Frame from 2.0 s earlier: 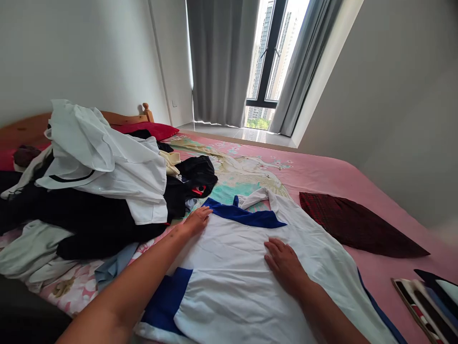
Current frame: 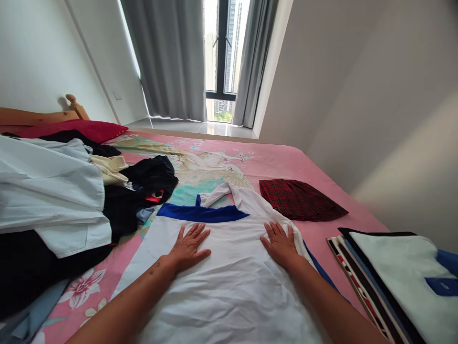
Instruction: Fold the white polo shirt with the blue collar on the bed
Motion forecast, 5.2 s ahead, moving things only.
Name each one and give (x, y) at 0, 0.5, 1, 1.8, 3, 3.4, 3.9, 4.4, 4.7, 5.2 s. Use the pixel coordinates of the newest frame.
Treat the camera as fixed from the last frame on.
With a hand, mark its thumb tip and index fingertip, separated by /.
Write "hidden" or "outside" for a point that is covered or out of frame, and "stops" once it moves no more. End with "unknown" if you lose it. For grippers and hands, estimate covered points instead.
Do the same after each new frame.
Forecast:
white long-sleeved polo shirt with blue collar: (230, 263) (217, 263) (209, 256) (236, 281) (239, 294) (237, 296) (239, 297) (239, 290) (238, 288) (241, 290)
left hand: (207, 248)/(209, 229) (166, 209)/(169, 202) (167, 212)/(171, 205) (251, 336)/(255, 313) (259, 312)/(253, 297) (263, 321)/(259, 306) (267, 327)/(256, 325) (251, 318)/(256, 323) (247, 319)/(253, 318) (227, 320)/(233, 312)
right hand: (263, 236)/(266, 224) (249, 211)/(247, 211) (214, 191)/(213, 191) (273, 313)/(275, 298) (270, 325)/(270, 317) (277, 316)/(272, 321) (281, 324)/(274, 330) (277, 316)/(265, 303) (274, 323)/(261, 310) (268, 312)/(263, 313)

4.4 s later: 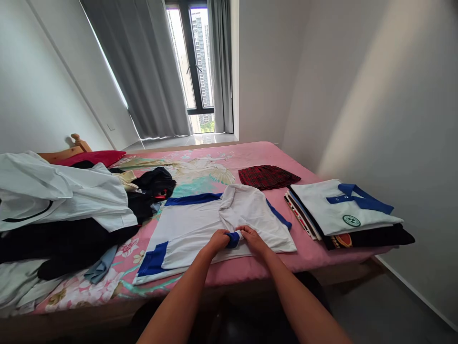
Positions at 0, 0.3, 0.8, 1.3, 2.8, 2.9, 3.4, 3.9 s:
left hand: (230, 240)/(233, 242) (227, 239)/(230, 238) (215, 240)/(218, 236) (218, 244)/(222, 242) (207, 239)/(215, 229) (203, 237)/(213, 229) (228, 273)/(227, 248) (222, 246)/(226, 241)
right hand: (242, 232)/(237, 230) (242, 237)/(234, 234) (238, 233)/(237, 236) (237, 232)/(237, 236) (244, 241)/(241, 229) (244, 239)/(241, 230) (244, 232)/(241, 230) (230, 253)/(230, 233)

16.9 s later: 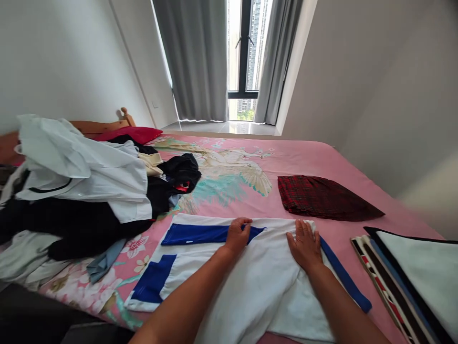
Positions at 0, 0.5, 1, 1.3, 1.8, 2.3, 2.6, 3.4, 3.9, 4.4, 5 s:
white long-sleeved polo shirt with blue collar: (247, 270) (245, 269) (244, 271) (244, 271) (247, 278) (246, 280) (246, 277) (244, 278) (248, 284) (250, 292) (247, 279)
left hand: (246, 224)/(249, 222) (187, 219)/(186, 218) (186, 245)/(185, 244) outside outside outside outside outside outside outside outside
right hand: (290, 233)/(297, 222) (289, 233)/(296, 222) (291, 234)/(297, 222) (291, 235)/(298, 224) (280, 337)/(274, 319) outside outside outside outside outside outside

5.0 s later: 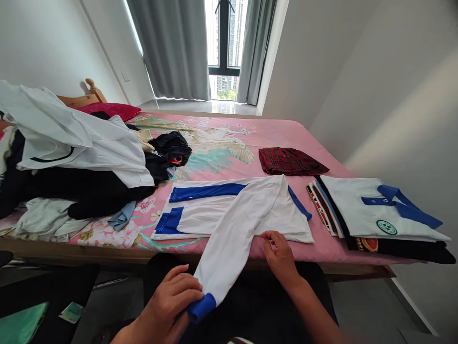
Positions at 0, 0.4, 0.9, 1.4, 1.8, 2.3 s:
left hand: (184, 307)/(204, 298) (181, 276)/(189, 264) (180, 281)/(194, 271) (191, 260)/(196, 263) (177, 192)/(176, 195) (176, 203)/(172, 207)
right hand: (265, 240)/(262, 237) (261, 235)/(258, 221) (264, 230)/(258, 229) (274, 223)/(266, 214) (281, 227)/(277, 218) (270, 217)/(267, 211)

